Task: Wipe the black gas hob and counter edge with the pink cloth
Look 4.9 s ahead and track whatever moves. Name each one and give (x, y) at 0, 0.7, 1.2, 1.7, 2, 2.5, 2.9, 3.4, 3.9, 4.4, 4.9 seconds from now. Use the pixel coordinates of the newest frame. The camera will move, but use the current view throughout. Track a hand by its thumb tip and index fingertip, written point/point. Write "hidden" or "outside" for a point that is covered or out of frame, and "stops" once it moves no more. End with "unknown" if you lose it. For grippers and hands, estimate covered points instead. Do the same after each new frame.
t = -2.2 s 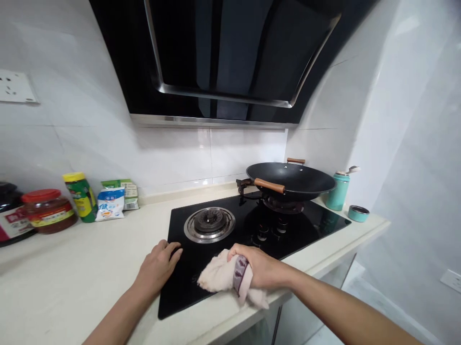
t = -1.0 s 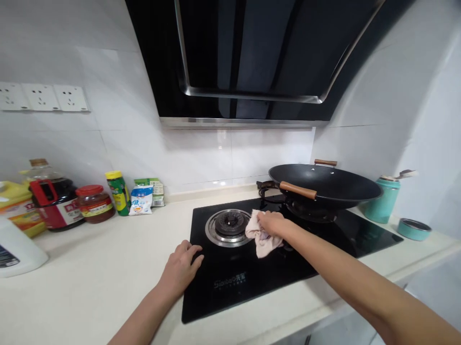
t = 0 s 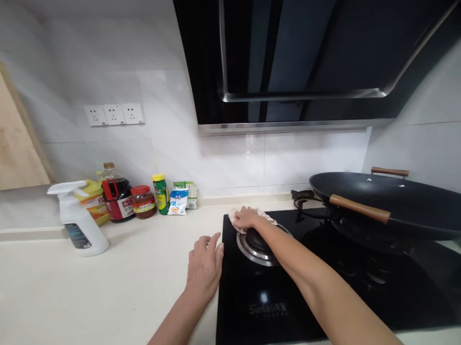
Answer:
pink cloth with purple trim: (246, 219) (262, 310) (247, 304) (366, 340) (419, 315) (391, 254) (355, 247) (345, 253) (306, 225) (292, 270) (324, 311)
left hand: (219, 246)/(221, 235) (212, 243)/(215, 239) (220, 246)/(221, 244) (226, 252)/(225, 251) (228, 255)/(228, 254) (234, 256)/(233, 254) (235, 256)/(233, 254) (235, 263)/(234, 258) (236, 266)/(236, 259) (235, 262)/(236, 254) (233, 260)/(233, 249)
right hand: (233, 226)/(236, 221) outside/(267, 335) (238, 330)/(241, 272) outside/(364, 317) (430, 319)/(408, 281) (382, 246)/(392, 239) (350, 237)/(349, 238) (365, 278)/(334, 242) (299, 231)/(303, 217) (276, 300)/(272, 259) outside/(299, 290)

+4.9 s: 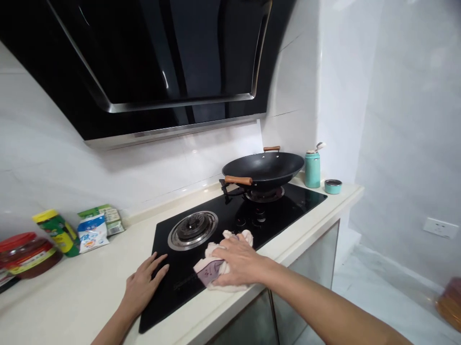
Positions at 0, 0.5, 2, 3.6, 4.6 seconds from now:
pink cloth with purple trim: (223, 262) (288, 230) (247, 230) (266, 245) (320, 226)
right hand: (213, 289)/(209, 258) (276, 229)/(282, 219) (245, 232)/(246, 212) (261, 246)/(260, 229) (318, 217)/(320, 216)

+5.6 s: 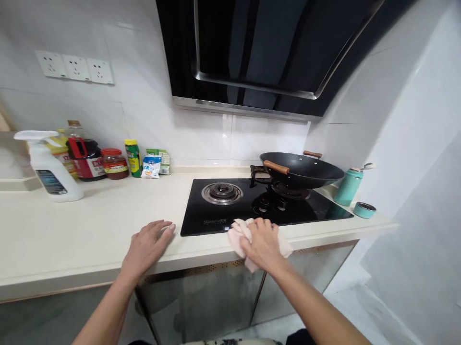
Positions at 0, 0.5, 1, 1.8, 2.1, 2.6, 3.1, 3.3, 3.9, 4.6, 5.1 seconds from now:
pink cloth with purple trim: (254, 242) (178, 259) (288, 232) (211, 216) (229, 221) (242, 216) (254, 180) (260, 190) (248, 202) (195, 207) (193, 204)
left hand: (173, 227)/(173, 226) (162, 225)/(169, 225) (169, 237)/(177, 231) (157, 225)/(166, 225) (173, 224)/(175, 220) (241, 227)/(243, 214) (258, 181)/(256, 176) (273, 188)/(266, 182) (258, 197)/(255, 195) (209, 201)/(199, 194) (203, 200)/(197, 193)
right hand: (243, 237)/(248, 230) (170, 279)/(170, 255) (279, 230)/(283, 220) (219, 206)/(219, 201) (278, 213)/(272, 212) (299, 214)/(300, 211) stops

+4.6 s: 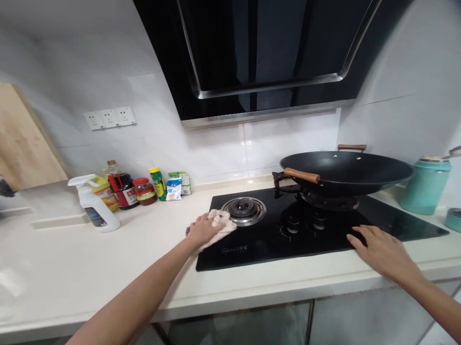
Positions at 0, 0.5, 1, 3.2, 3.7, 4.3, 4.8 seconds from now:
pink cloth with purple trim: (214, 229) (212, 226) (260, 239) (127, 312) (259, 302) (121, 316) (177, 303)
left hand: (226, 222)/(217, 214) (221, 221)/(215, 212) (287, 247)/(273, 226) (143, 311)/(136, 295) (275, 317)/(278, 291) (126, 334)/(139, 310) (190, 312)/(197, 288)

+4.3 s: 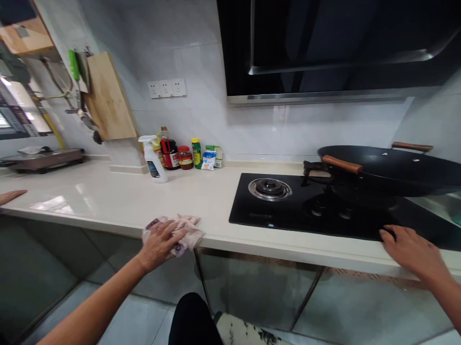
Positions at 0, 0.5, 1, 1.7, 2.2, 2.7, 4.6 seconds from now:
pink cloth with purple trim: (173, 235) (212, 237) (288, 245) (257, 237) (259, 236) (358, 252) (318, 246)
left hand: (177, 245)/(184, 234) (221, 245)/(227, 231) (308, 250)/(314, 238) (239, 220)/(239, 210) (232, 224)/(238, 215) (316, 264)/(330, 244) (298, 250)/(302, 236)
right hand: (382, 231)/(382, 228) (387, 229)/(387, 226) (297, 252)/(297, 231) (243, 255)/(242, 226) (257, 249)/(251, 235) (354, 267)/(351, 243) (263, 228)/(258, 211)

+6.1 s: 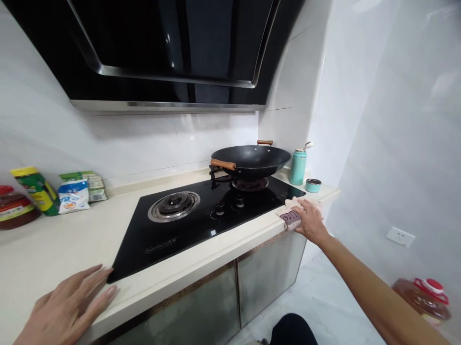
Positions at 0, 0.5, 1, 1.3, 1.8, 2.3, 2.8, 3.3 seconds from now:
pink cloth with purple trim: (297, 214) (251, 238) (179, 281) (249, 242) (223, 260) (113, 321) (159, 262) (181, 242)
right hand: (294, 225)/(292, 209) (242, 254)/(236, 235) (172, 286)/(162, 282) (245, 253)/(237, 244) (218, 270)/(208, 257) outside/(58, 337) (155, 242)/(159, 222) (184, 231)/(187, 217)

